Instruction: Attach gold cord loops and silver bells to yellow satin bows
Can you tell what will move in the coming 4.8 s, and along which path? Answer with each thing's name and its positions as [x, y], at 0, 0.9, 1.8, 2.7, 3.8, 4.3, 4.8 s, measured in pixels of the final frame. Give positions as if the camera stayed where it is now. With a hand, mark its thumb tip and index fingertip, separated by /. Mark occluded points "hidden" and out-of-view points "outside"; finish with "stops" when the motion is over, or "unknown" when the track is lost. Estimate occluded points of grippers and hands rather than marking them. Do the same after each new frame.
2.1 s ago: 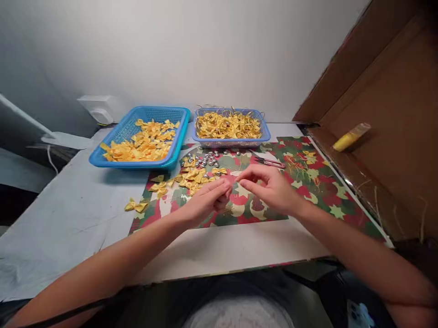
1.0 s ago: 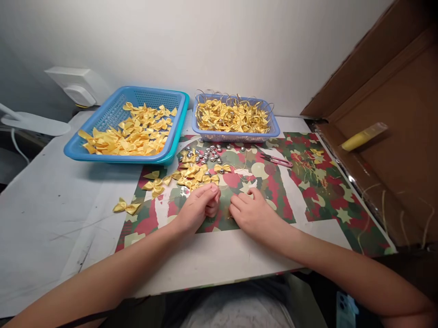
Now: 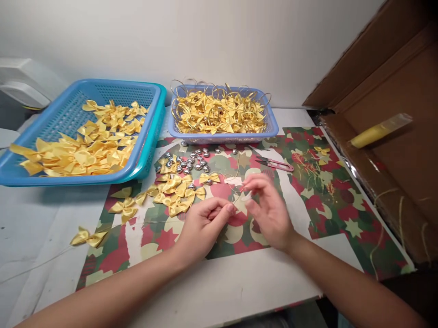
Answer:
thin yellow sewing thread: [147, 223] [149, 222] [144, 223] [153, 222] [156, 218] stops
small sewing needle: [240, 192] [237, 211] [237, 211] [243, 210] [237, 211] stops
left hand: [234, 206]/[234, 218] [233, 213]/[238, 224] [232, 211]/[231, 230] [245, 199]/[237, 221] [237, 199]/[229, 220] stops
right hand: [247, 200]/[244, 195] [242, 207]/[240, 215] [244, 211]/[241, 215] [250, 213]/[246, 220] [240, 212]/[241, 225] stops

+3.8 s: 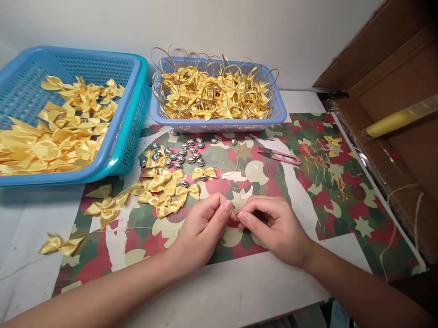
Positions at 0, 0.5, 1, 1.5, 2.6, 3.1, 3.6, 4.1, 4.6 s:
small sewing needle: [236, 212] [237, 213] [235, 214] [244, 203] [240, 207] [241, 209] [243, 201] [239, 210] [237, 212]
left hand: [236, 200]/[226, 224] [240, 199]/[229, 222] [238, 197]/[226, 224] [240, 199]/[232, 215] [240, 201]/[229, 227] [242, 209]/[233, 226] [237, 200]/[229, 217] [236, 203]/[226, 220] [237, 203]/[226, 219]
right hand: [239, 215]/[240, 230] [239, 212]/[241, 232] [237, 213]/[242, 231] [244, 200]/[246, 211] [240, 210]/[243, 219] [245, 209]/[249, 217] [242, 205]/[244, 206] [231, 224]/[241, 217] [230, 221]/[239, 218]

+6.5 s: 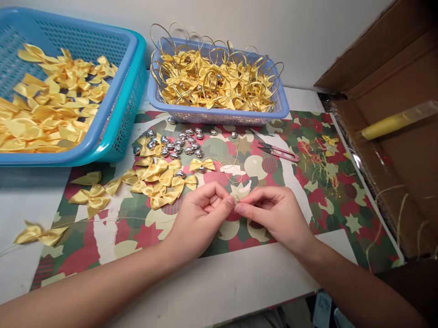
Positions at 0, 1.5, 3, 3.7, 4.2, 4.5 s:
left hand: [235, 196]/[225, 211] [235, 197]/[226, 210] [236, 198]/[229, 215] [236, 198]/[230, 214] [232, 201]/[228, 218] [232, 204]/[227, 220]

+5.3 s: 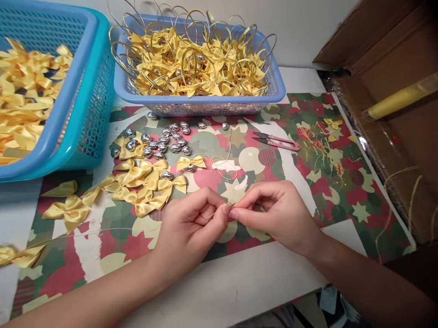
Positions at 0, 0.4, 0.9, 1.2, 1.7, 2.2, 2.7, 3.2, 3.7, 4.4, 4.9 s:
thin yellow sewing thread: [113, 229] [112, 229] [111, 229] [111, 229] [112, 230] [111, 230] [71, 244] [216, 283] hidden hidden hidden
small sewing needle: [231, 210] [231, 210] [231, 209] [230, 209] [231, 209] [231, 208] [238, 181] [214, 262] hidden hidden hidden
left hand: [226, 205]/[222, 223] [225, 205]/[220, 224] [227, 204]/[221, 224] [226, 204]/[221, 224] [226, 205]/[222, 224] [227, 205]/[221, 224] [230, 206]/[224, 223] outside outside unknown
right hand: [224, 221]/[235, 216] [224, 222]/[235, 216] [224, 219]/[235, 216] [224, 220]/[235, 216] [224, 221]/[234, 217] [224, 221]/[235, 216] [245, 181]/[241, 186] [201, 275]/[209, 293] unknown

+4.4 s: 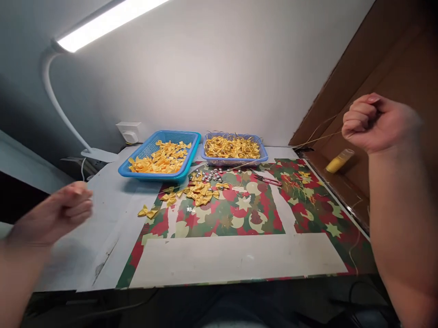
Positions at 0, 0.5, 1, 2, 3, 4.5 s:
thin yellow sewing thread: [226, 169] [185, 187] [249, 172] [238, 171] [232, 171] [229, 167]
right hand: [373, 112]/[375, 104] [319, 141]/[329, 159] [319, 122]/[328, 149] [244, 174]/[245, 180] [237, 170]/[241, 173] [240, 162]/[263, 169]

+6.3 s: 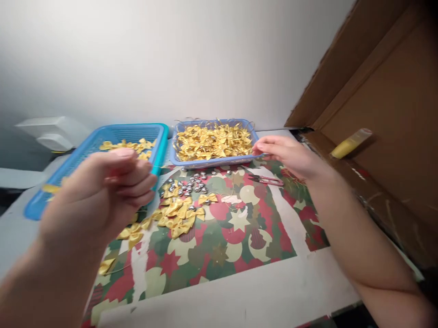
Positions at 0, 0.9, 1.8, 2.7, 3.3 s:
thin yellow sewing thread: [195, 159] [180, 183] [199, 178] [183, 209] [121, 271]
left hand: [134, 159]/[103, 179] [155, 154]/[197, 159] [166, 161]/[205, 164] [163, 193]/[195, 188] outside/[10, 290]
right hand: [255, 147]/[255, 153] [197, 221]/[202, 216] [242, 181]/[256, 176] [196, 220]/[201, 235] [202, 225]/[210, 235]

